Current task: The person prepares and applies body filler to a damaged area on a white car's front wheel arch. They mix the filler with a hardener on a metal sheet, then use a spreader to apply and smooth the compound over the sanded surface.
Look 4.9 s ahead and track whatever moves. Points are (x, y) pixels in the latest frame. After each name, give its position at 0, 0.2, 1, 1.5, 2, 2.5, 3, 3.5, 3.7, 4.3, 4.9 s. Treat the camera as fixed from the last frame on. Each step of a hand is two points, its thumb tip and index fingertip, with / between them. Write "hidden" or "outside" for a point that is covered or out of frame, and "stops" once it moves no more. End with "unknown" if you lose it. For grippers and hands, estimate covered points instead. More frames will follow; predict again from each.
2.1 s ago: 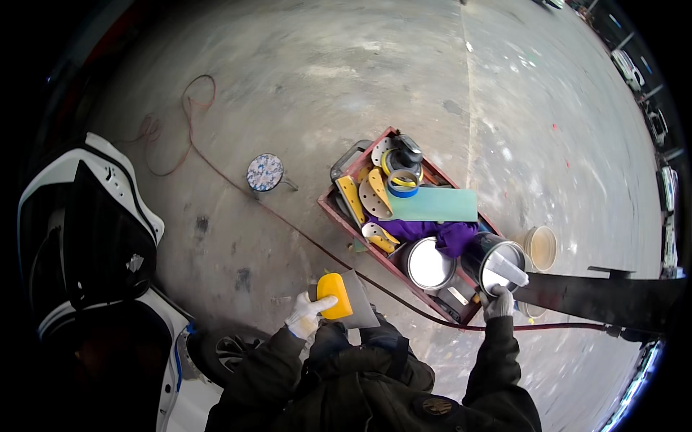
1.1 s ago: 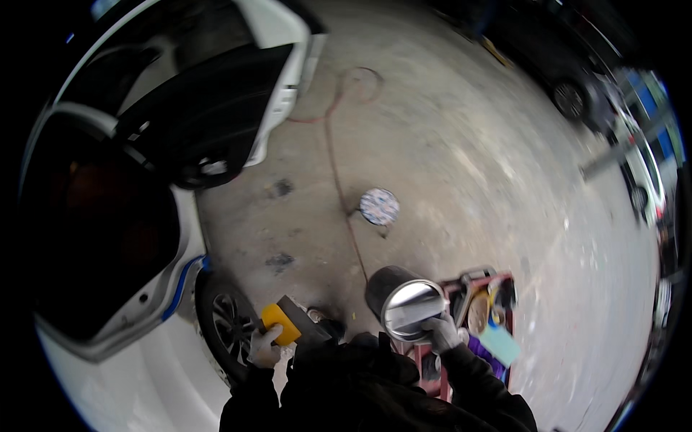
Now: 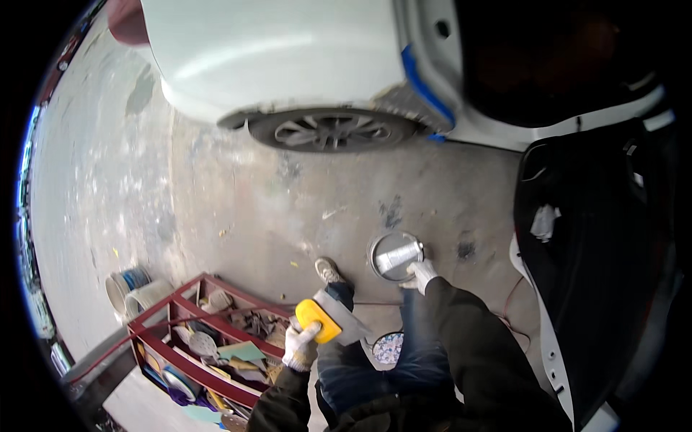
metal can of body filler: (395, 256) (382, 240) (371, 237) stops
round metal can lid: (396, 257) (383, 241) (370, 238) stops
white hardener tube: (398, 256) (385, 240) (372, 237) (372, 237) (372, 237) (372, 237) (372, 237) hidden hidden hidden hidden
yellow plastic spreader: (318, 321) (312, 286) (318, 266) (329, 266) (321, 208) (321, 208) (338, 253) (323, 282) (317, 285) (332, 277) (329, 278)
silver metal scraper sheet: (343, 319) (331, 280) (335, 264) (346, 264) (342, 202) (340, 203) (339, 243) (339, 285) (332, 285) (338, 276) (335, 277)
small stool with patterned seat: (390, 348) (390, 348) (390, 348) (390, 351) (377, 315) (385, 285) hidden hidden hidden hidden hidden
left hand: (315, 324)/(311, 314) (311, 291)/(307, 282) (316, 268)/(313, 262) (329, 266)/(321, 261) (319, 214)/(314, 202) (322, 213)/(318, 201) (340, 260)/(338, 248) (321, 291)/(312, 279) (276, 302)/(277, 297) (252, 333)/(250, 326) (267, 338)/(266, 328)
right hand: (406, 269)/(407, 264) (394, 249)/(394, 246) (385, 319)/(385, 314) (390, 343)/(390, 345) (379, 311)/(375, 305) (379, 301)/(375, 297) (378, 280)/(379, 276) (334, 287)/(324, 277) (327, 289)/(318, 278) (341, 282)/(330, 270) (338, 283)/(328, 272)

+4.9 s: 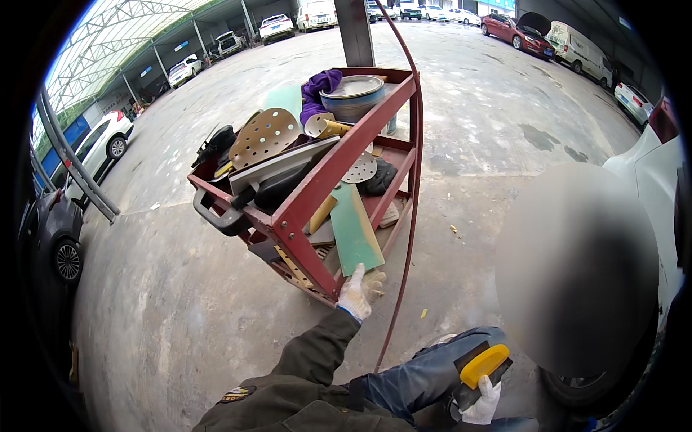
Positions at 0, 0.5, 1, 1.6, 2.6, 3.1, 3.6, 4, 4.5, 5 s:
yellow plastic spreader: (484, 365) (489, 367) (496, 372) (468, 397) hidden hidden hidden (462, 395) stops
silver metal scraper sheet: (488, 373) (492, 375) (494, 382) (477, 405) hidden hidden hidden (467, 406) stops
long green plastic board: (355, 229) (358, 229) (364, 230) (432, 285) (571, 421) (571, 427) (578, 373) (580, 417) (633, 384) hidden
left hand: (359, 265)/(373, 269) (384, 259)/(392, 261) (383, 258)/(396, 264) (411, 303)/(421, 312) (478, 420)/(490, 412) (535, 409)/(531, 404) (552, 355)/(545, 359) (536, 407)/(533, 401) (602, 362)/(614, 377) unknown
right hand: (485, 378)/(489, 362) (487, 381)/(492, 363) (494, 385)/(498, 369) (469, 403)/(471, 405) (577, 423)/(575, 411) (607, 404)/(591, 400) (498, 416)/(485, 415) outside/(556, 426) (578, 418)/(610, 411) unknown

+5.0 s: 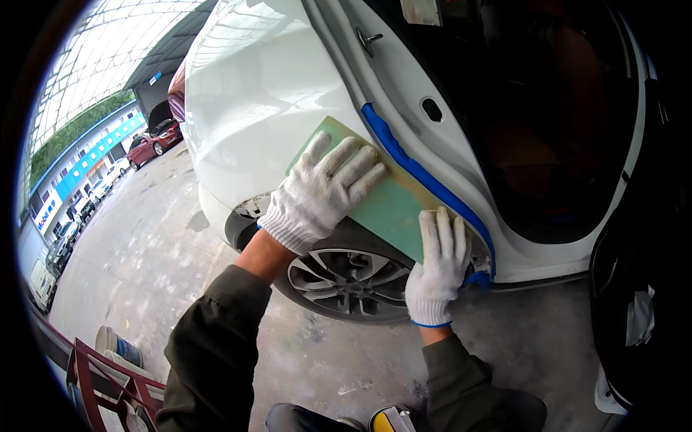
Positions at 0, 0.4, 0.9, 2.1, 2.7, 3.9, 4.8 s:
long green plastic board: (378, 194) (383, 207) (389, 206) (339, 331) (314, 322) (297, 316) (301, 315)
left hand: (358, 213)/(381, 166) (351, 228)/(374, 191) (353, 225)/(373, 193) (329, 327)/(327, 321) (299, 317)/(301, 316) (293, 315)/(279, 305) (455, 221)/(414, 192)
right hand: (430, 250)/(428, 215) (420, 256)/(418, 229) (424, 248)/(417, 228) (393, 364)/(397, 351) (411, 417)/(407, 412) (420, 417)/(408, 411) (413, 416)/(405, 413)

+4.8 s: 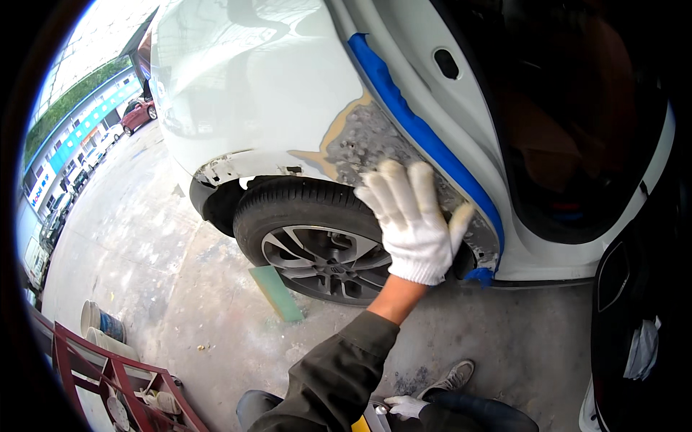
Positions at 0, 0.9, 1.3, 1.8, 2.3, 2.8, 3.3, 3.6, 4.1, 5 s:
metal can of body filler: (373, 416) (373, 416) (370, 418) (375, 398) (382, 380) stops
white hardener tube: hidden (384, 416) (384, 419) (391, 394) (390, 375) stops
yellow plastic spreader: (360, 426) (360, 426) (360, 423) (365, 400) (370, 379) stops
silver metal scraper sheet: (374, 419) (374, 419) (375, 423) (380, 400) (384, 382) (389, 390) (377, 417) (392, 410) (373, 370) outside
dark metal scraper sheet: hidden hidden hidden hidden hidden (400, 378) (395, 388) (413, 383) (397, 352) (329, 414)
left hand: (463, 208)/(416, 164) (329, 393)/(336, 404) (340, 394)/(353, 407) (342, 379)/(361, 391) (342, 368)/(353, 372) (340, 376)/(345, 373) (254, 417)/(256, 404) outside outside (314, 421)/(315, 400)
right hand: (390, 411)/(383, 406) (393, 407)/(393, 392) (397, 409)/(393, 395) (401, 386)/(399, 373) (400, 377)/(409, 377) (405, 381)/(415, 378) (410, 394)/(412, 393) (428, 392)/(431, 382) (412, 374)/(418, 365) (342, 428)/(347, 431)

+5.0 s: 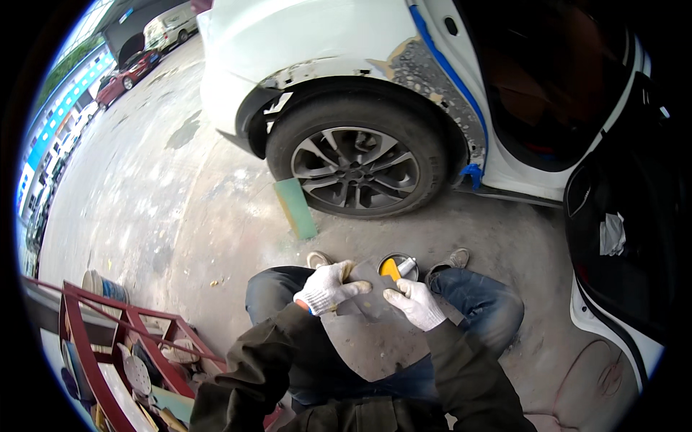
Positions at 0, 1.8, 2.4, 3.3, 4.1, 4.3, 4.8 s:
silver metal scraper sheet: (357, 294) (361, 279) (360, 268) (360, 301) (364, 308) (362, 313) (364, 318)
dark metal scraper sheet: (372, 283) (415, 255) (392, 280) (393, 292) (372, 289) (369, 298) (378, 313)
left hand: (360, 291)/(356, 274) (340, 273)/(347, 269) (341, 268)/(350, 264) (349, 297)/(356, 290) (352, 299)/(353, 296) (353, 308)/(356, 302) (355, 315)/(360, 311)
right hand: (386, 294)/(388, 301) (423, 274)/(431, 253) (404, 288)/(409, 276) (411, 295)/(402, 289) (406, 278)/(403, 280) (386, 281)/(385, 281) (387, 304)/(386, 305)

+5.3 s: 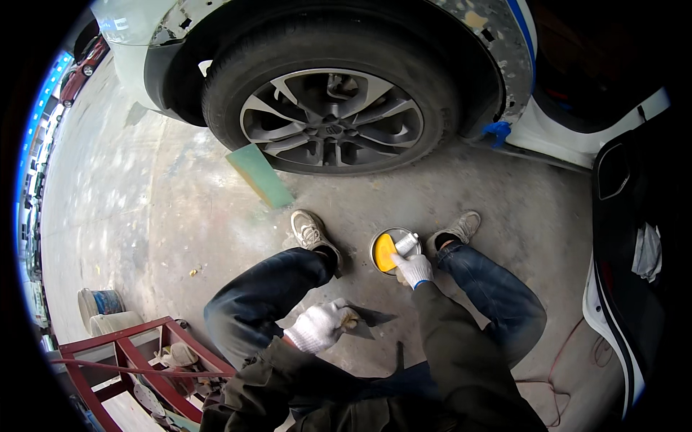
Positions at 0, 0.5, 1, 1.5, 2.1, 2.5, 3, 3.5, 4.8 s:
round metal can lid: (395, 251) (395, 251) (395, 251) (395, 251) (395, 251) (396, 252) (394, 254) (404, 192) (368, 218)
white hardener tube: (405, 244) (405, 244) (405, 244) (405, 244) (388, 213) (364, 215) (364, 215) (364, 215) hidden
yellow plastic spreader: (385, 252) (395, 196) (312, 14) (310, 5) stops
silver metal scraper sheet: (359, 328) (363, 327) (364, 319) (367, 328) (367, 324) (369, 321) (366, 321) (370, 322) (411, 372)
dark metal scraper sheet: (372, 316) (378, 315) (376, 303) (381, 313) (378, 309) (381, 305) (378, 303) (382, 305) (413, 299)
left hand: (350, 327)/(353, 320) (356, 323)/(360, 316) (354, 313)/(354, 306) (360, 322)/(362, 315) (356, 320)/(357, 312) (355, 317)/(355, 309) (355, 314)/(355, 304) (357, 317)/(357, 310) (389, 350)/(398, 344)
right hand: (396, 257)/(399, 267) (409, 215)/(401, 219) (316, 11)/(312, 39) (409, 250)/(411, 260) (390, 210)/(392, 215) (416, 248)/(425, 237) (417, 254)/(425, 251) (422, 197)/(432, 198) (416, 291)/(409, 278)

